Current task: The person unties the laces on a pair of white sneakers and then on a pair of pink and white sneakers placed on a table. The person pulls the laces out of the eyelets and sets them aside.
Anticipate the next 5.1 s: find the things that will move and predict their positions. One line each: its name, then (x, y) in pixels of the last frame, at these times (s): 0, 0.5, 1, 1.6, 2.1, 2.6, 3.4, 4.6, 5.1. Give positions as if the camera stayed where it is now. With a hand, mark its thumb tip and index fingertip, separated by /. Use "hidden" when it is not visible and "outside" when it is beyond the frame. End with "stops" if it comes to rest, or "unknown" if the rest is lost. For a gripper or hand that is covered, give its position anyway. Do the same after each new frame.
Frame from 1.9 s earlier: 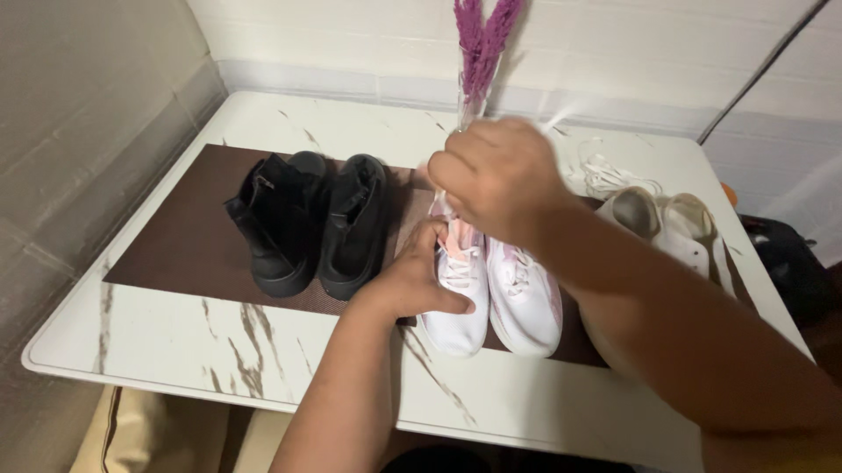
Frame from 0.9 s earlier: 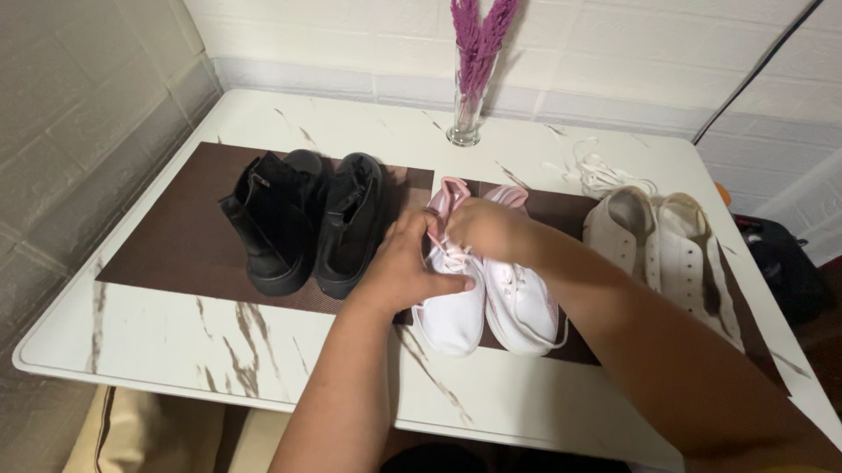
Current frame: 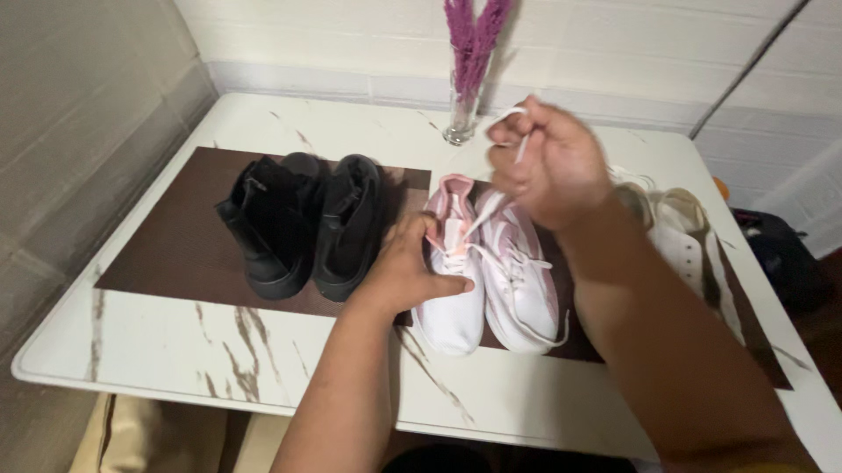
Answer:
white shoelace: (484, 217) (446, 247) (451, 257) (449, 240) (438, 238) (442, 219) (423, 227) (449, 262) (456, 260)
left hand: (465, 287)/(438, 231) (459, 261)/(450, 227) (437, 252)/(438, 246) (448, 266)/(440, 253) (441, 254)/(440, 241) (450, 277)/(446, 224) (450, 279)/(433, 211) (465, 298)/(437, 218) (467, 296)/(436, 216)
right hand: (530, 109)/(526, 132) (466, 221)/(452, 221) (466, 256)/(463, 250) (493, 214)/(481, 226) (448, 247)/(440, 223) (450, 224)/(454, 226) (419, 189)/(430, 185) (464, 264)/(462, 257) (474, 267)/(469, 254)

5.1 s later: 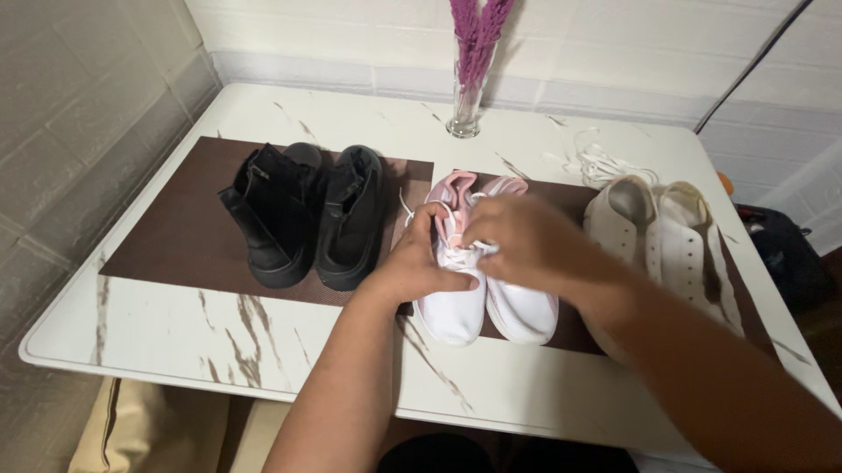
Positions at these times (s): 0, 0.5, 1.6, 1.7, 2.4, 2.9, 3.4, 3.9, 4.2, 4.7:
white shoelace: (463, 250) (492, 216) (453, 243) (451, 246) (450, 261) (449, 246) (448, 233) (452, 219) (449, 214) (469, 218)
right hand: (481, 258)/(476, 244) (526, 190)/(544, 215) (461, 255)/(459, 253) (460, 251)/(450, 246) (429, 246)/(436, 247) (456, 237)/(457, 246) (498, 209)/(474, 234) (468, 185)/(462, 181) (454, 263)/(455, 259) (537, 163)/(512, 194)

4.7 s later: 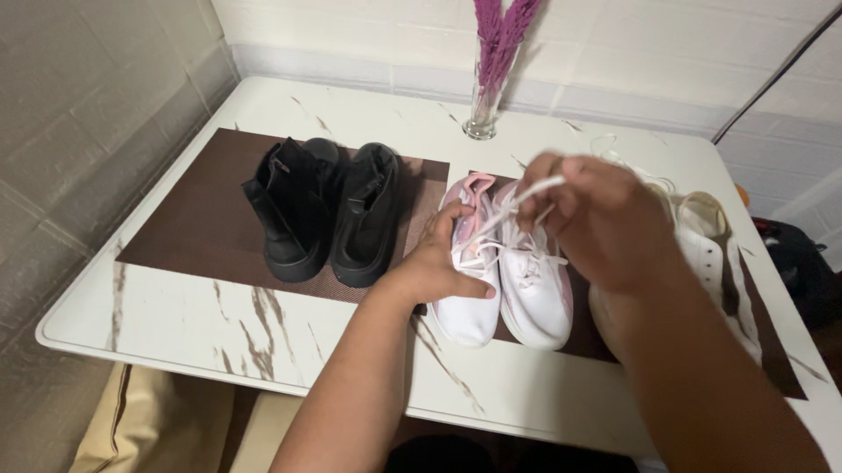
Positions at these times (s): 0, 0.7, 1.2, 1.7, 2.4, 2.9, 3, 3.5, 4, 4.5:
white shoelace: (497, 223) (489, 205) (458, 247) (447, 237) (479, 178) (455, 245) (453, 240) (523, 182) (490, 163) (487, 221)
pink and white sneaker: (466, 273) (463, 270) (465, 272) (461, 292) (463, 268) (460, 273) (459, 272) (465, 271) (471, 276) (471, 276)
left hand: (487, 295)/(465, 203) (482, 295)/(462, 203) (481, 293)/(465, 203) (488, 298)/(463, 203) (483, 295)/(463, 205) (473, 312)/(475, 216) (473, 311)/(468, 209) (477, 309)/(464, 208) (462, 252)/(450, 205) (447, 246)/(450, 239)
right hand: (570, 170)/(543, 200) (487, 149)/(475, 107) (476, 267)/(476, 265) (455, 270)/(476, 264) (584, 31)/(551, 19) (473, 275)/(469, 269) (474, 275)/(471, 271) (618, 36)/(597, 70) outside (512, 237)/(515, 230)

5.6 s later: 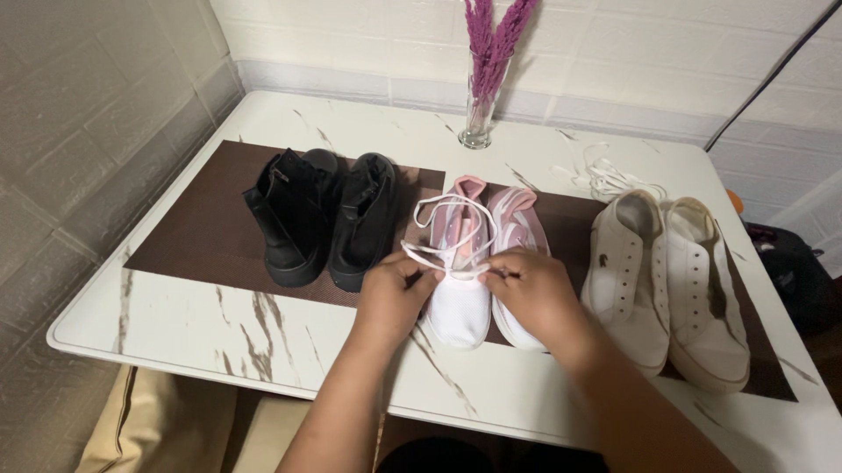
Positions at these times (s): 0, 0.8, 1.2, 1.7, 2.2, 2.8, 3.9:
white shoelace: (451, 243) (454, 228) (488, 210) (485, 140) (474, 24) (484, 163) (484, 163)
pink and white sneaker: (458, 273) (458, 273) (458, 273) (458, 273) (463, 257) (463, 258) (477, 292)
pink and white sneaker: (520, 269) (520, 269) (520, 269) (520, 269) (520, 269) (520, 269) (546, 272)
left hand: (439, 276)/(435, 268) (460, 264)/(456, 257) (490, 226)/(485, 232) (430, 174)/(443, 182) (439, 190)/(435, 173) (459, 205)/(453, 181) (506, 243)/(507, 238)
right hand: (483, 274)/(485, 263) (490, 252)/(497, 249) (474, 256)/(472, 200) (543, 80)/(509, 108) outside/(504, 5) (535, 159)/(534, 151) (553, 254)/(543, 244)

